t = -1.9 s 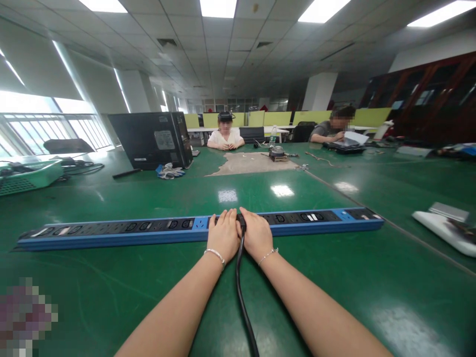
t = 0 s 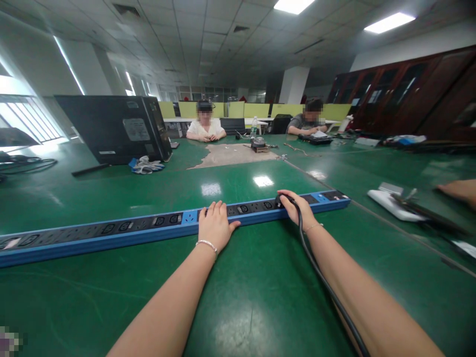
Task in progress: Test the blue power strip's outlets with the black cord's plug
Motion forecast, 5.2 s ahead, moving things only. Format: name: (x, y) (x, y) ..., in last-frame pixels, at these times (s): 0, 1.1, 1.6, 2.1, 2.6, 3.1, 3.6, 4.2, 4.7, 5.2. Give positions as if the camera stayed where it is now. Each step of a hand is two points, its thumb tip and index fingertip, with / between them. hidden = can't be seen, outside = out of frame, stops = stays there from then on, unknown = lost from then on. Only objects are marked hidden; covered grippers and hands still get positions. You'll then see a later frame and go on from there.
black power plug with cord: (283, 199) (282, 203) (297, 187) (316, 193) (315, 196) (314, 195) (324, 191) (323, 194) (324, 195) (319, 194)
right hand: (283, 197)/(278, 193) (278, 201)/(277, 194) (301, 188)/(294, 183) (315, 191)/(309, 190) (309, 196)/(306, 192) (312, 193)/(307, 192) (323, 190)/(317, 188) (321, 194)/(317, 190) (321, 195)/(319, 189) unknown

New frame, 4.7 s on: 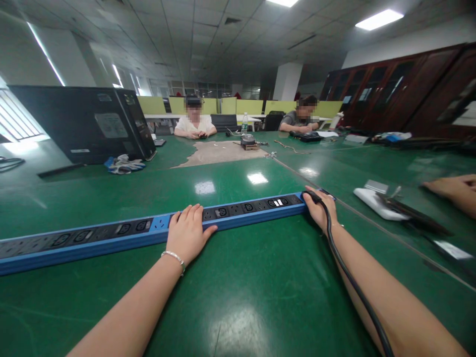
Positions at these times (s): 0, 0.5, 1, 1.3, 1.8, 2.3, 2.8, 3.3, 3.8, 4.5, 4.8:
black power plug with cord: (309, 195) (304, 195) (299, 194) (300, 192) (300, 193) (301, 197) (300, 197) (290, 190) (264, 200) (265, 204) (265, 204)

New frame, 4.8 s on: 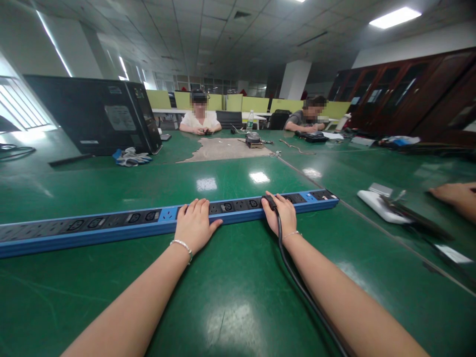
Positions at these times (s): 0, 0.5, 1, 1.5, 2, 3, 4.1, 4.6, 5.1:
black power plug with cord: (269, 201) (269, 201) (256, 195) (214, 202) (215, 206) (217, 213) (216, 209) (155, 200) (161, 208)
left hand: (220, 220)/(210, 203) (220, 220)/(210, 203) (219, 220)/(210, 203) (211, 215)/(209, 205) (209, 212)/(210, 204) (213, 211)/(220, 201) (215, 209)/(219, 199) (162, 202)/(161, 190) (165, 212)/(168, 199)
right hand: (264, 201)/(265, 194) (263, 201)/(265, 194) (256, 195)/(256, 185) (209, 200)/(211, 197) (209, 205)/(212, 201) (221, 224)/(217, 203) (223, 218)/(218, 201) stops

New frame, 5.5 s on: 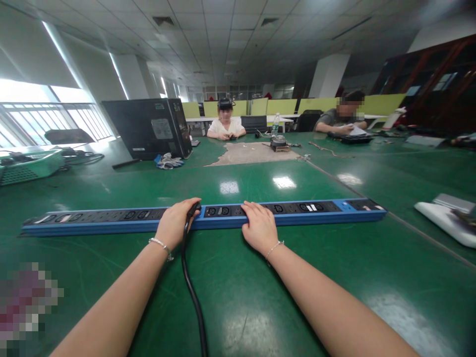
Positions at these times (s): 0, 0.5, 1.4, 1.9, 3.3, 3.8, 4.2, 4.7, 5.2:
black power plug with cord: (193, 208) (195, 214) (191, 208) (150, 208) (152, 213) (148, 210) (192, 207) (196, 211) (194, 213)
left hand: (199, 211)/(200, 201) (200, 215)/(202, 205) (195, 207)/(194, 199) (154, 209)/(155, 201) (159, 215)/(160, 207) (149, 209)/(148, 201) (194, 210)/(195, 200) (198, 215)/(201, 205) (197, 214)/(200, 205)

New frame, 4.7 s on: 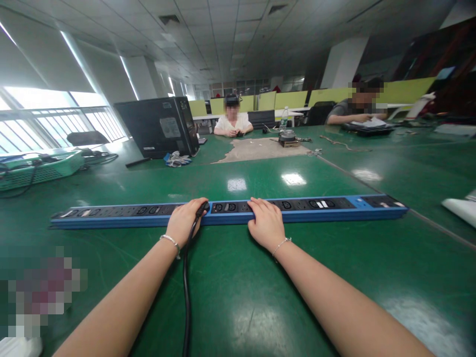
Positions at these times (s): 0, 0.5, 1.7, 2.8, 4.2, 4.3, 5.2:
black power plug with cord: (202, 208) (201, 210) (240, 201) (242, 209) (244, 206) (243, 206) (264, 193)
left hand: (204, 211)/(207, 202) (204, 211)/(206, 202) (243, 204)/(243, 195) (240, 210)/(241, 204) (242, 215)/(241, 201) (241, 216)/(241, 202) (245, 217)/(242, 202)
right hand: (254, 219)/(247, 204) (254, 219)/(247, 204) (259, 215)/(252, 200) (247, 215)/(240, 202) (245, 208)/(240, 200) (245, 208)/(240, 199) (264, 196)/(261, 185)

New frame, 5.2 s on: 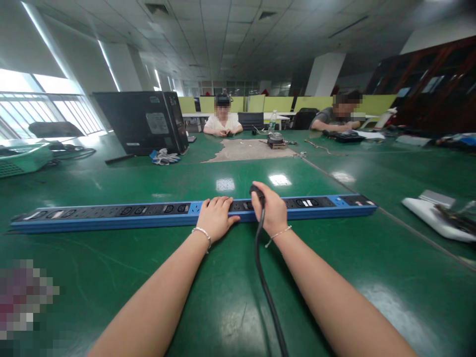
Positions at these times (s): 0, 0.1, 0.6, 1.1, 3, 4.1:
black power plug with cord: (257, 191) (281, 190) (294, 197) (292, 203) (333, 193) (332, 198)
right hand: (257, 195)/(254, 184) (279, 192)/(276, 184) (293, 199)/(289, 191) (289, 204)/(284, 195) (335, 191)/(327, 189) (330, 195)/(325, 195)

